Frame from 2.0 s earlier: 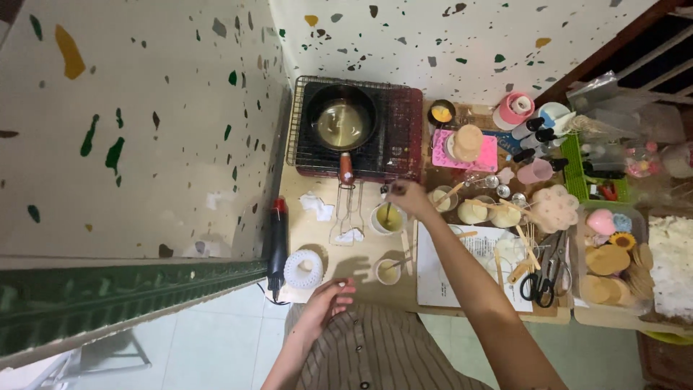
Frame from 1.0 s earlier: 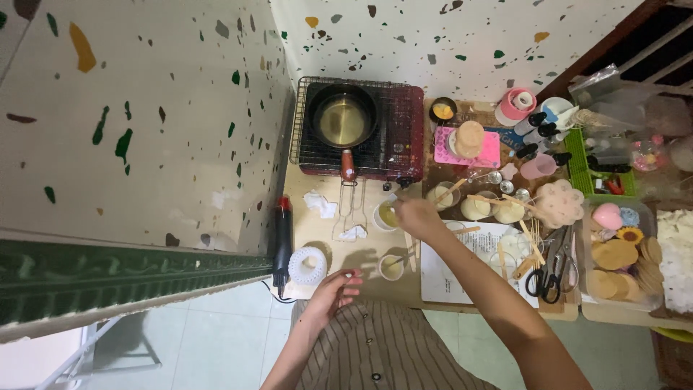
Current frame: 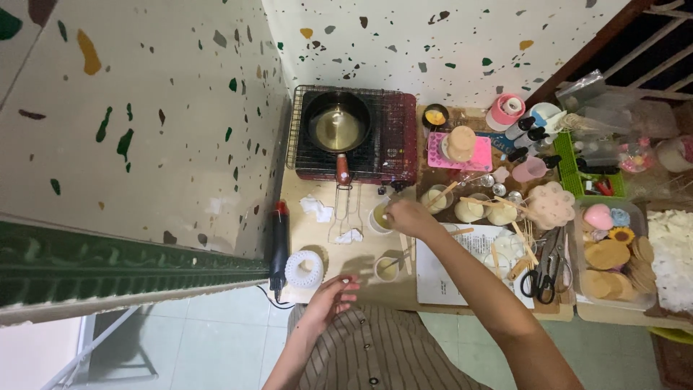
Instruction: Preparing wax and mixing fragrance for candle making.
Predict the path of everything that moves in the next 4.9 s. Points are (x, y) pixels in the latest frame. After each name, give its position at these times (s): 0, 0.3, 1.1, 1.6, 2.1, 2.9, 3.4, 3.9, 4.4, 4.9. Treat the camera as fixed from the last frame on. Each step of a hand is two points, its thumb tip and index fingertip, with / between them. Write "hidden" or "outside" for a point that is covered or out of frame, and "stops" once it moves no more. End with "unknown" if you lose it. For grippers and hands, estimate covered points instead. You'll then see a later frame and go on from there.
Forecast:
long metal stirring spoon: (386, 214) (384, 214) (389, 215) (393, 214) (410, 218) hidden hidden hidden (399, 210) (384, 212)
left hand: (344, 282)/(355, 278) (345, 282)/(355, 277) (342, 282)/(353, 276) (345, 279)/(356, 274) (357, 270)/(366, 265) (358, 257)/(367, 253) (362, 253)/(370, 249) (360, 253)/(369, 250) (359, 256)/(369, 254) (356, 274)/(365, 271)
right hand: (390, 219)/(391, 218) (385, 214)/(382, 210) (390, 214)/(390, 213) (397, 218)/(394, 215) (434, 237)/(426, 228) outside unknown

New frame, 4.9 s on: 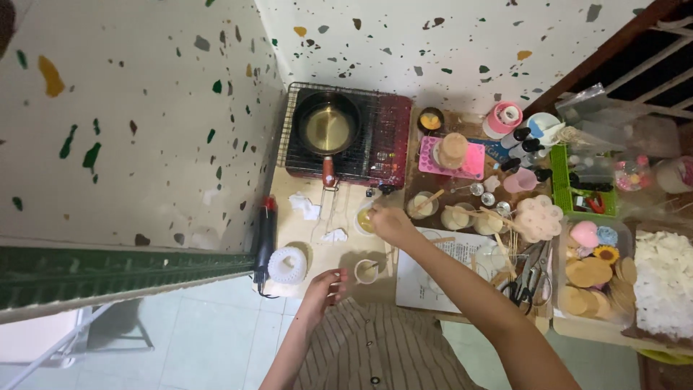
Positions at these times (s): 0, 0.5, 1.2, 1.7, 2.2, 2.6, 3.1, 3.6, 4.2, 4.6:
left hand: (335, 276)/(345, 272) (355, 293)/(354, 260) (353, 288)/(357, 261) (351, 293)/(354, 256) (353, 291)/(360, 262) stops
right hand: (372, 221)/(371, 219) (366, 221)/(364, 217) (367, 224)/(367, 220) (367, 219)/(365, 216) (366, 221)/(365, 218) (364, 219)/(362, 217) (365, 215)/(363, 213) (367, 219)/(363, 216) (367, 221)/(369, 218) (396, 237)/(399, 238)

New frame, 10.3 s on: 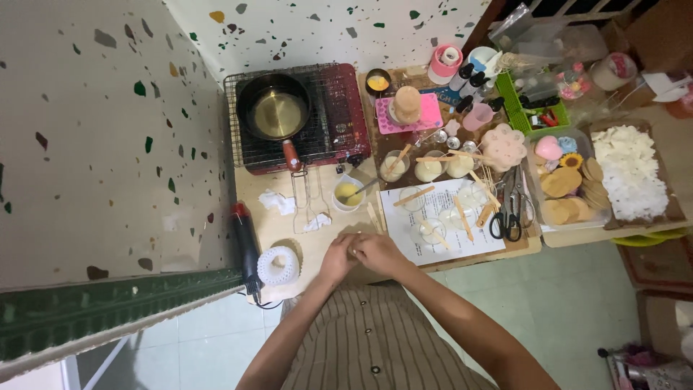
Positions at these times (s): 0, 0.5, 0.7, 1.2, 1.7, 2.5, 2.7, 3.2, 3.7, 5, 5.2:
long metal stirring spoon: (362, 188) (362, 188) (362, 188) (362, 188) (362, 188) (362, 188) (362, 188) (362, 188) (362, 188) (347, 187) (344, 192)
small metal spoon: hidden hidden hidden hidden hidden hidden hidden (367, 237) (367, 253) (372, 235) (374, 235)
right hand: (358, 251)/(358, 249) (359, 250)/(358, 248) (358, 251)/(359, 249) (359, 251)/(358, 251) (357, 252)/(355, 249) (359, 246)/(355, 242) (359, 246)/(355, 241) (374, 235)/(373, 230) (373, 258)/(370, 252) (353, 183)/(353, 178) (349, 193)/(349, 190)

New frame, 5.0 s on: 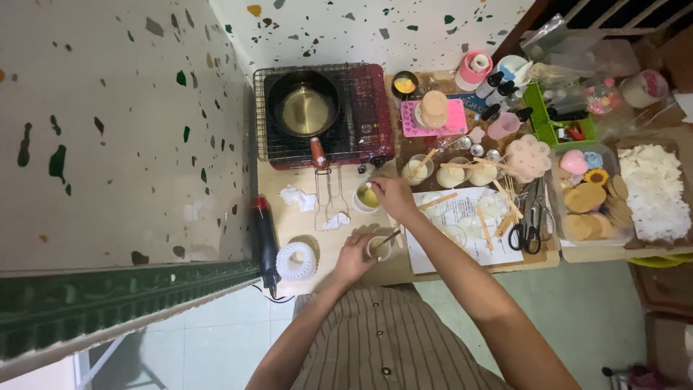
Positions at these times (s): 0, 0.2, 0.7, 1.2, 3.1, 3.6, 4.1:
long metal stirring spoon: (370, 188) (368, 194) (369, 193) (382, 204) stops
small plastic cup: (379, 248) (379, 248) (379, 248) (380, 247) hidden hidden (530, 341)
right hand: (374, 184)/(374, 180) (369, 194)/(370, 192) (372, 195)/(370, 191) (414, 222)/(413, 213) unknown

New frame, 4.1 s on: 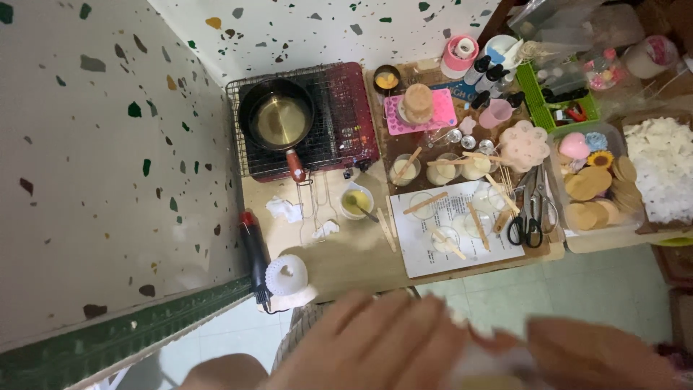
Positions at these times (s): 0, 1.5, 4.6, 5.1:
small plastic cup: (493, 370) (367, 237) (390, 215) (390, 215)
left hand: (427, 372)/(446, 320) (345, 253)/(346, 224) unknown
right hand: (537, 381)/(544, 333) (379, 257)/(384, 232) (480, 59)/(486, 54) (518, 97)/(524, 92)

